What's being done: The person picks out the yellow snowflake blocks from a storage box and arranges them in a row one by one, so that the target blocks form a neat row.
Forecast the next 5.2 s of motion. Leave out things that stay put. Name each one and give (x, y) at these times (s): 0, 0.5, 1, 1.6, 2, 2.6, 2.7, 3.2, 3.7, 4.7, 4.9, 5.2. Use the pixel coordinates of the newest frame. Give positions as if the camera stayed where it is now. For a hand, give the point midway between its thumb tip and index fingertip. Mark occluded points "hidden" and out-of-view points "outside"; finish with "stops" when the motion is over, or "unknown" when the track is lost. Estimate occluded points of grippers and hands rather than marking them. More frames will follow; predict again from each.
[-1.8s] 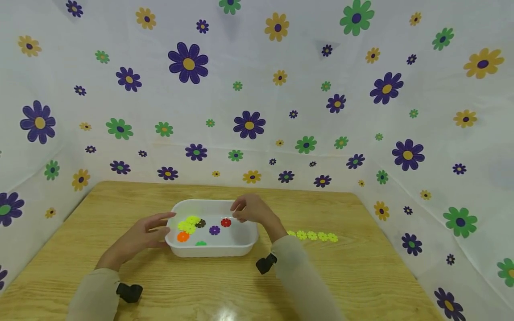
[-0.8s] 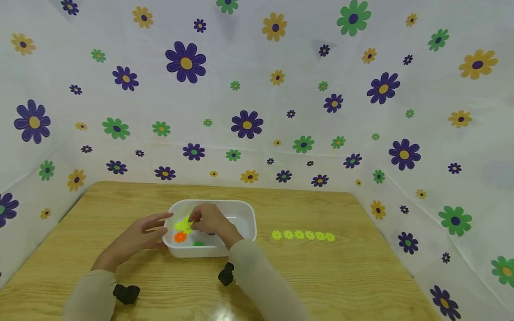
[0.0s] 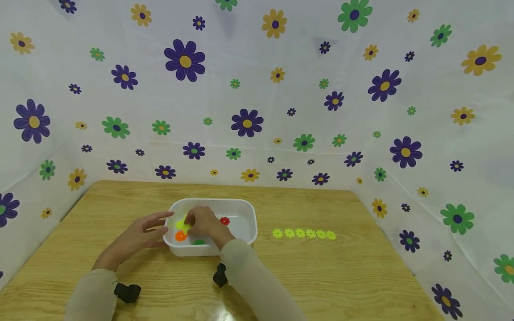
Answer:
yellow snowflake block: (186, 228) (190, 230) (204, 225) (227, 224) (246, 222) (269, 220) (270, 220) (272, 220) (272, 220) (299, 222) (311, 223) (321, 224)
right hand: (190, 227) (194, 225) (209, 219) (232, 218) (250, 217) (271, 215) (272, 215) (275, 215) (275, 214) (301, 216) (312, 218) (322, 219)

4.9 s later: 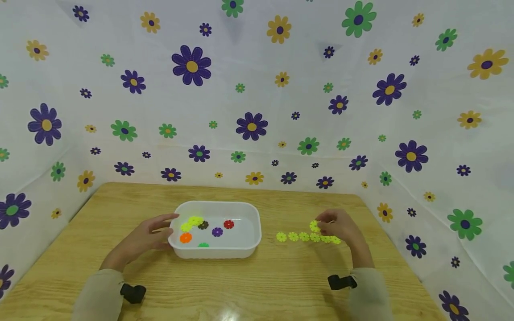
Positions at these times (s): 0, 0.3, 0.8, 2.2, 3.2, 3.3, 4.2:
yellow snowflake block: (315, 226) (325, 228) (336, 229) (345, 239) stops
right hand: (316, 221) (327, 222) (338, 224) (348, 234) (349, 234) (348, 232) (295, 213)

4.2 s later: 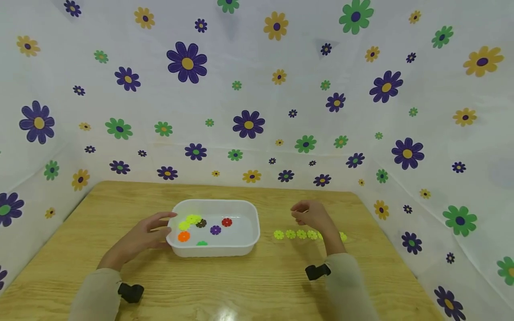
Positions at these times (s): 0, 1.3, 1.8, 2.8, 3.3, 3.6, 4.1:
right hand: (293, 211) (219, 217) (206, 218) (203, 222) stops

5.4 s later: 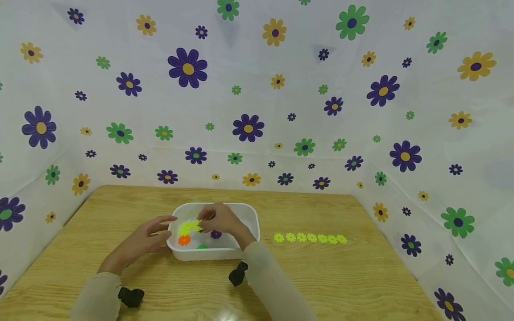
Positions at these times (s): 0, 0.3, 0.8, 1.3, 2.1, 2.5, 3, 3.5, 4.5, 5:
yellow snowflake block: (197, 226) (211, 222) (231, 220) (253, 219) (291, 221) (306, 223) (326, 226) (339, 230) (352, 238) (352, 239)
right hand: (202, 221) (213, 218) (233, 216) (254, 214) (292, 216) (306, 217) (326, 221) (338, 223) (355, 234) (355, 235)

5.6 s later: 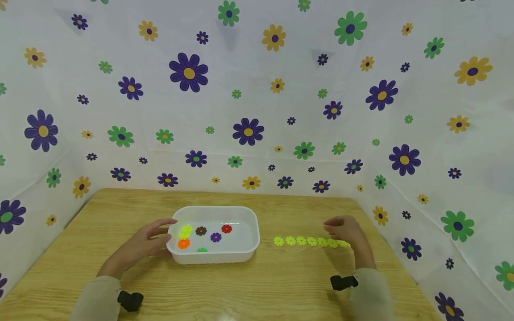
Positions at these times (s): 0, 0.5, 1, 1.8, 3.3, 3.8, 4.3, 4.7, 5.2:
yellow snowflake block: (187, 230) (187, 230) (187, 230) (187, 230) (185, 231) (184, 235) (186, 236) (189, 234) (206, 226)
right hand: (325, 224) (272, 216) (239, 217) (199, 224) (189, 231) (189, 234) (192, 233) (195, 229) (209, 221)

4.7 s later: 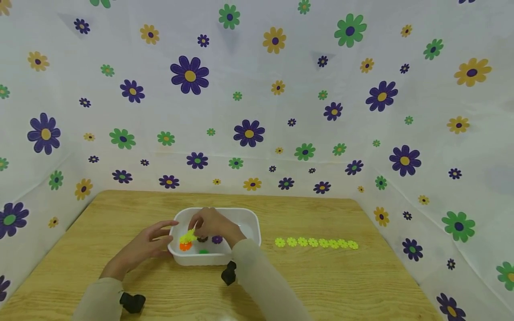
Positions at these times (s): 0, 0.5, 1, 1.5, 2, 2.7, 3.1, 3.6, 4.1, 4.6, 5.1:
yellow snowflake block: (190, 235) (207, 227) (226, 221) (238, 219) (246, 219) (259, 220) (281, 221) (304, 226) (324, 230) (344, 235) (353, 237)
right hand: (196, 230) (211, 222) (229, 217) (242, 216) (248, 216) (261, 215) (282, 216) (305, 221) (325, 226) (345, 230) (354, 232)

